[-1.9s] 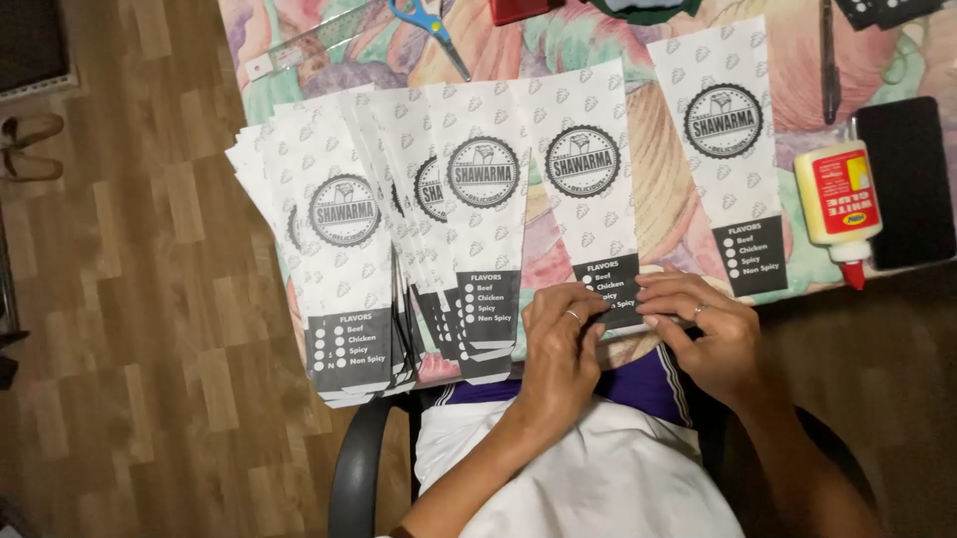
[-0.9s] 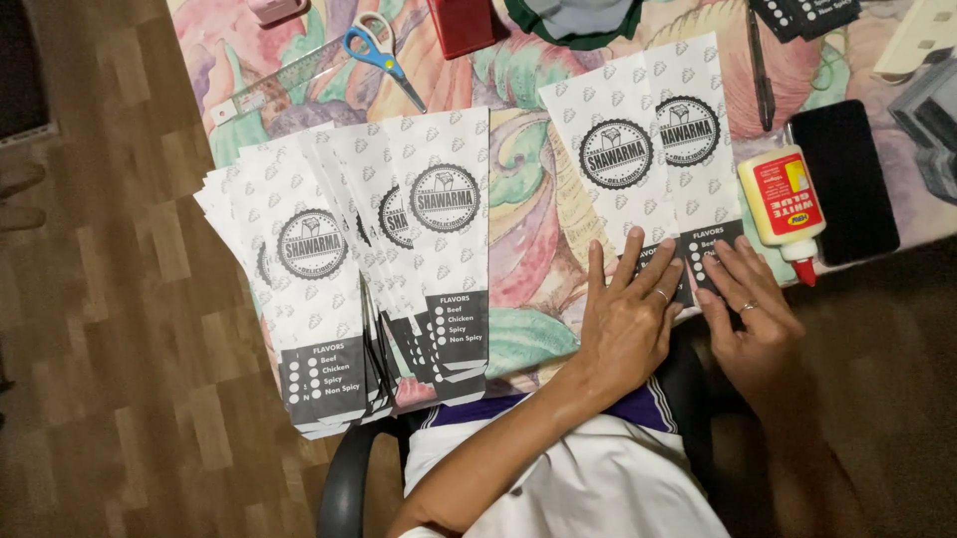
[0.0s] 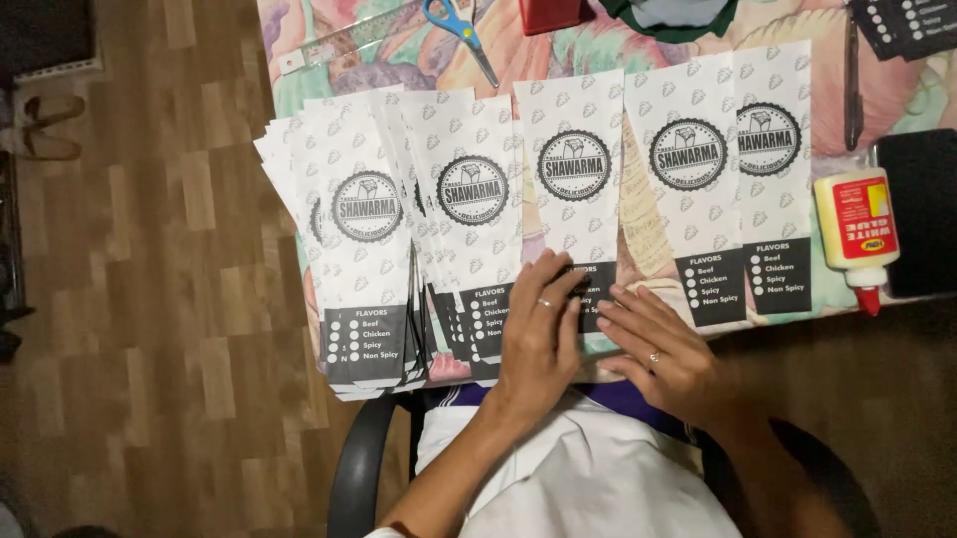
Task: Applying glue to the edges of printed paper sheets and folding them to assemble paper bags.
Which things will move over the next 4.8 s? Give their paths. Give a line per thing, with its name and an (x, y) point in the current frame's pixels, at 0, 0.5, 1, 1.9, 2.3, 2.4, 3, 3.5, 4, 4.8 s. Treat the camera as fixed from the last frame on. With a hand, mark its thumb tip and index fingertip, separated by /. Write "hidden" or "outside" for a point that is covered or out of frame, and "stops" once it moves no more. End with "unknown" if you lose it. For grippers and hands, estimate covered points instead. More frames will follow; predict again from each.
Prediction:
shawarma paper bag: (577, 194) (574, 209) (573, 210) (574, 209) (576, 211) (580, 211) (630, 193) stops
shawarma paper bag: (478, 220) (478, 220) (478, 220) (478, 220) (478, 220) (478, 220) (478, 220) (535, 215) (563, 203) (564, 209)
left hand: (576, 302)/(583, 272) (595, 359)/(595, 344) (596, 360)/(595, 345) (586, 341)/(595, 324) (581, 349)/(610, 305) (592, 360)/(629, 301) (690, 337)/(689, 289) (561, 326)/(590, 267) (572, 347)/(577, 325) (580, 357)/(581, 339)
right hand: (591, 362)/(593, 327) (611, 352)/(612, 342) (614, 352)/(616, 347) (614, 333)/(613, 328) (692, 320)/(681, 299) (713, 321)/(711, 295) (707, 324)/(705, 298) (627, 329)/(626, 300) (590, 354)/(587, 327) (604, 352)/(599, 346)

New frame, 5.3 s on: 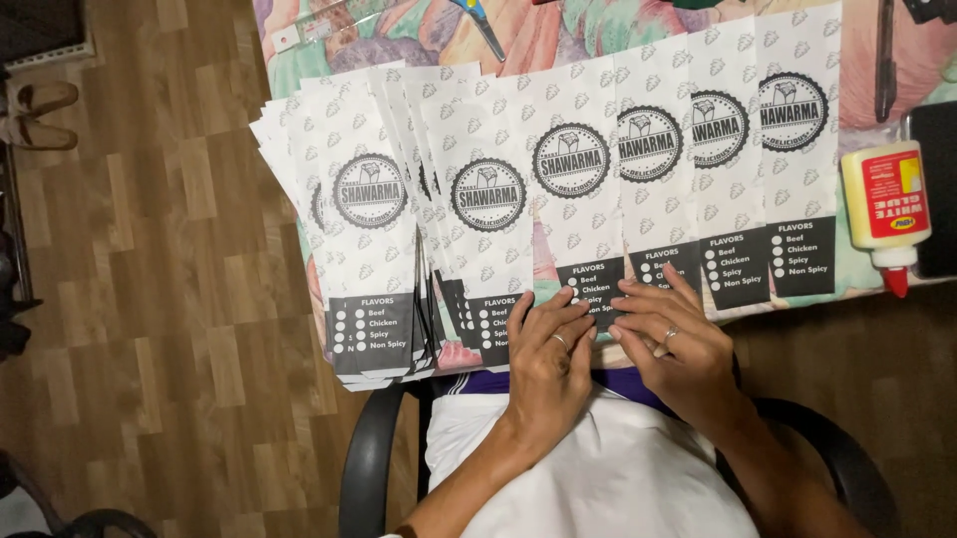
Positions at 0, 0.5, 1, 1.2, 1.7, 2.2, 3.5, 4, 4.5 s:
shawarma paper bag: (492, 226) (492, 226) (492, 226) (492, 226) (506, 221) (511, 211) (518, 201) stops
bunch of shawarma paper bags: (434, 214) (434, 214) (434, 214) (434, 214) (434, 214) (434, 214) (427, 213) (433, 202) (372, 194)
left hand: (590, 327)/(595, 323) (581, 340)/(600, 305) (596, 336)/(614, 297) (598, 337)/(616, 299) (555, 330)/(547, 293) (566, 352)/(551, 332) (482, 292)/(442, 260) (463, 269)/(448, 260) (353, 280)/(348, 271)
right hand: (614, 324)/(618, 333) (633, 324)/(614, 318) (656, 320)/(658, 299) (654, 321)/(656, 298) (595, 336)/(593, 310) (579, 347)/(576, 323) (571, 330)/(563, 329) (598, 339)/(528, 319) (584, 335)/(510, 314)

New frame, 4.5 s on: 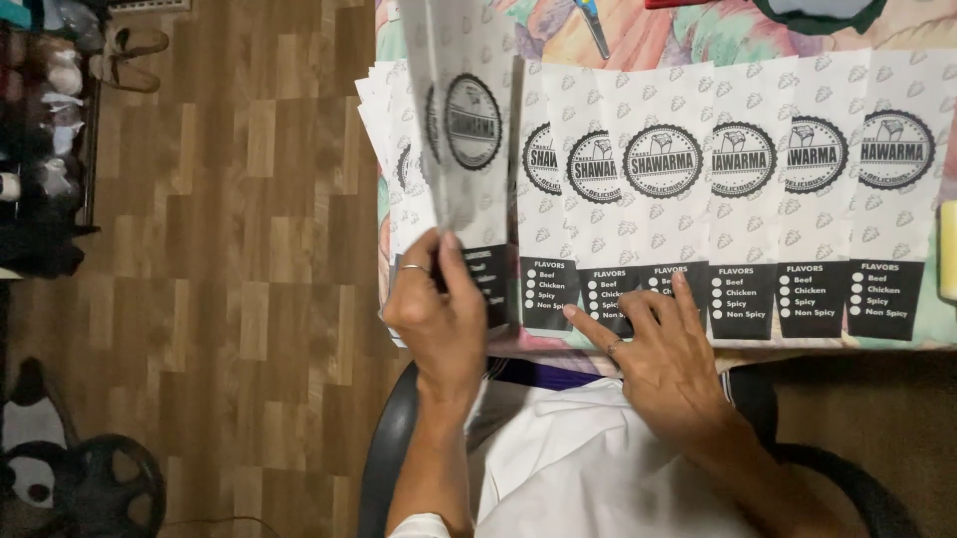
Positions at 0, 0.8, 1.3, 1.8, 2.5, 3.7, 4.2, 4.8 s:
bunch of shawarma paper bags: (470, 164) (434, 192) stops
left hand: (443, 240)/(438, 232) (550, 341)/(553, 309) (553, 340)/(549, 320) (549, 341)/(541, 333) (558, 334)/(545, 316) (563, 346)/(592, 313) (695, 377)/(713, 342) (773, 491)/(711, 455)
right hand: (642, 339)/(572, 306) (656, 349)/(581, 303) (563, 349)/(563, 334) (560, 342)/(564, 338) (564, 333)/(570, 332) (699, 324)/(691, 303) (717, 371)/(719, 314) (770, 447)/(776, 428)

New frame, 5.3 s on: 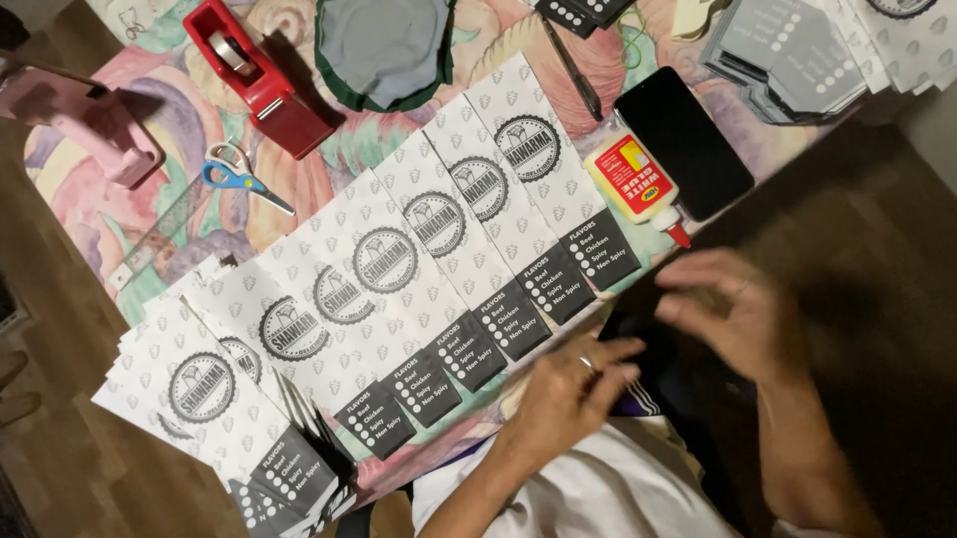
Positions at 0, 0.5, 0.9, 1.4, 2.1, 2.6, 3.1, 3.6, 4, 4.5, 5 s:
white glue bottle with red tip: (634, 179) (630, 178) (707, 199) (706, 277) (779, 281) (883, 288) (898, 285) (863, 273) (746, 250) (707, 257) (695, 265)
left hand: (635, 369)/(640, 347) (607, 254)/(602, 250) (618, 281)/(597, 256) (607, 286)/(593, 266) (669, 260)/(636, 209) (745, 333)/(717, 339) (742, 385)/(798, 374) (626, 276)/(644, 283) (617, 289)/(607, 274) (609, 298)/(603, 267) (619, 298)/(601, 267)
right hand: (662, 303)/(664, 281) (635, 210)/(665, 150) (704, 230)/(726, 183) (714, 306)/(683, 279) (787, 303)/(794, 267) (883, 304)/(864, 257) (833, 326)/(870, 282) (832, 289)/(857, 269) (727, 267)/(782, 243) (677, 274)/(737, 250) (670, 281)/(719, 259)

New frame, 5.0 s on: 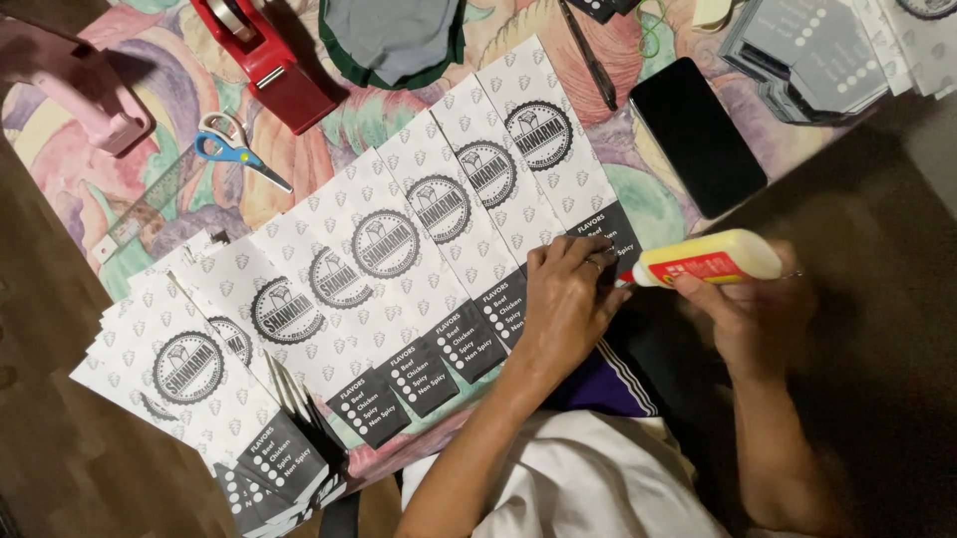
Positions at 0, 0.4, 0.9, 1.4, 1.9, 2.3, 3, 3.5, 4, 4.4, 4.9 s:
white glue bottle with red tip: (707, 262) (750, 257) (745, 259) (718, 255) (733, 252) (745, 245) (695, 270) (663, 284) (670, 279) (690, 267) (676, 274)
left hand: (628, 292)/(612, 260) (623, 273)/(614, 260) (620, 271)/(611, 263) (599, 271)/(614, 260) (577, 279)/(605, 259) (584, 281)/(607, 259) (572, 310)/(563, 292) (592, 320)/(559, 288) (557, 295)/(559, 294) (559, 304)/(557, 291) (518, 335)/(514, 324)
right hand: (681, 277)/(731, 256) (726, 272)/(790, 260) (728, 272)/(782, 270) (696, 267)/(745, 256) (716, 261)/(760, 260) (732, 252)/(766, 254) (680, 287)/(731, 255) (639, 297)/(689, 269) (648, 292)/(692, 269) (671, 280)/(715, 262) (664, 287)/(709, 274)

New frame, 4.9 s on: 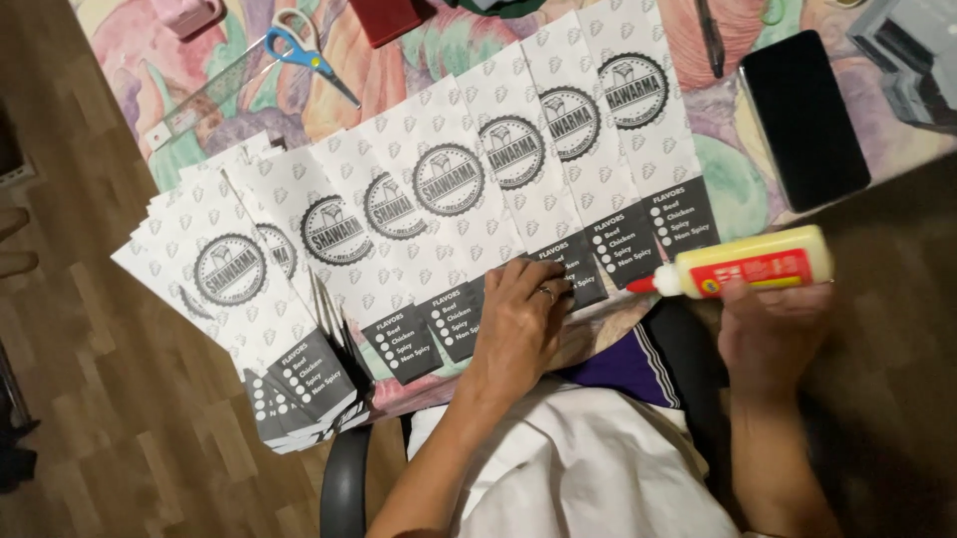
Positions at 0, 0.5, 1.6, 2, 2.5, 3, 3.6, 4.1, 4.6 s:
white glue bottle with red tip: (745, 266) (644, 296) (693, 281) (654, 287) (726, 271) (712, 276) (724, 274) (653, 287) (602, 307)
left hand: (572, 298)/(570, 287) (584, 332)/(567, 295) (542, 312)/(563, 284) (547, 299)/(566, 294) (507, 308)/(514, 298) (536, 333)/(556, 287) (547, 329)/(554, 289) (515, 331)/(510, 309) (522, 354)/(512, 321)
right hand: (729, 278)/(781, 271) (637, 321)/(679, 286) (676, 289)/(721, 256) (622, 305)/(684, 263) (713, 282)/(732, 277) (689, 285)/(744, 268) (700, 276)/(755, 268) (632, 305)/(677, 269) (607, 332)/(643, 292)

